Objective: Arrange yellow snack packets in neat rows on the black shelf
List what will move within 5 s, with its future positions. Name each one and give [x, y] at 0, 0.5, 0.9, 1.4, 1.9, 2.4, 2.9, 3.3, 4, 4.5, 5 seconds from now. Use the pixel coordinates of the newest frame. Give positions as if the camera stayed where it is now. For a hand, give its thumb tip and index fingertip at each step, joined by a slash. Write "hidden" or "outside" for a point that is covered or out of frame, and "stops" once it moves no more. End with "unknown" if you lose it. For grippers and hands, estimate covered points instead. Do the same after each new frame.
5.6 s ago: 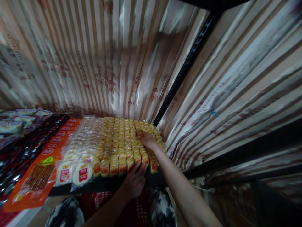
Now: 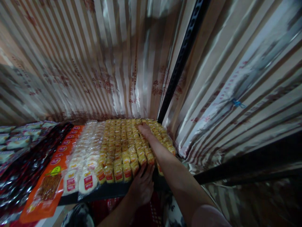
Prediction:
yellow snack packet with red label: [160, 170] [160, 170] [160, 170] [160, 170] [160, 170] [161, 167] [160, 166] [158, 163] [157, 160] [157, 159] [149, 159]
left hand: [153, 184]/[155, 174] [153, 184]/[154, 175] [153, 183]/[155, 174] [153, 183]/[155, 173] [153, 186]/[153, 177] [153, 186]/[154, 176] [159, 191]/[162, 181] [158, 187]/[162, 175] [158, 187]/[162, 174] [160, 187]/[165, 174] [162, 187]/[167, 178]

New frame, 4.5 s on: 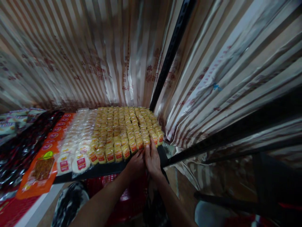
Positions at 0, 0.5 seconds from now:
yellow snack packet with red label: [147, 141] [139, 141]
right hand: [148, 145]/[151, 138] [140, 140]/[145, 132]

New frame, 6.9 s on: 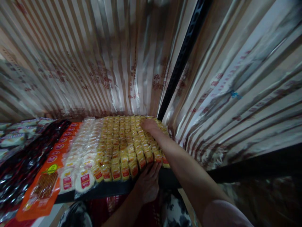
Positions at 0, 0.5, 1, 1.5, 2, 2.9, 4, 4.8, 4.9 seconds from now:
yellow snack packet with red label: [166, 161] [166, 161] [166, 161] [166, 161] [166, 161] hidden [165, 159] [163, 152] [163, 153]
left hand: [159, 183]/[160, 169] [159, 183]/[161, 170] [159, 183]/[160, 169] [158, 183]/[160, 169] [158, 182]/[161, 169] [159, 183]/[162, 169] [164, 185]/[167, 174] [169, 182]/[170, 166] [170, 182]/[171, 166]

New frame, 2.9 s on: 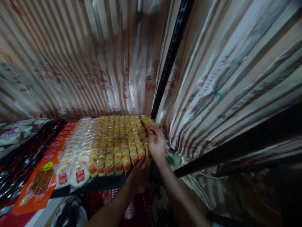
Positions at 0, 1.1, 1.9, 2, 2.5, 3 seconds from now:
yellow snack packet with red label: hidden [156, 154] [155, 148] stops
left hand: [151, 176]/[153, 164] [155, 177]/[157, 167] [160, 175]/[161, 160] [160, 175]/[161, 160] [161, 174]/[160, 158] [160, 175]/[157, 158]
right hand: [154, 132]/[149, 128] [161, 167]/[158, 155] [160, 163]/[156, 154] [160, 163]/[156, 154] [161, 149]/[158, 140] [152, 132]/[150, 130]

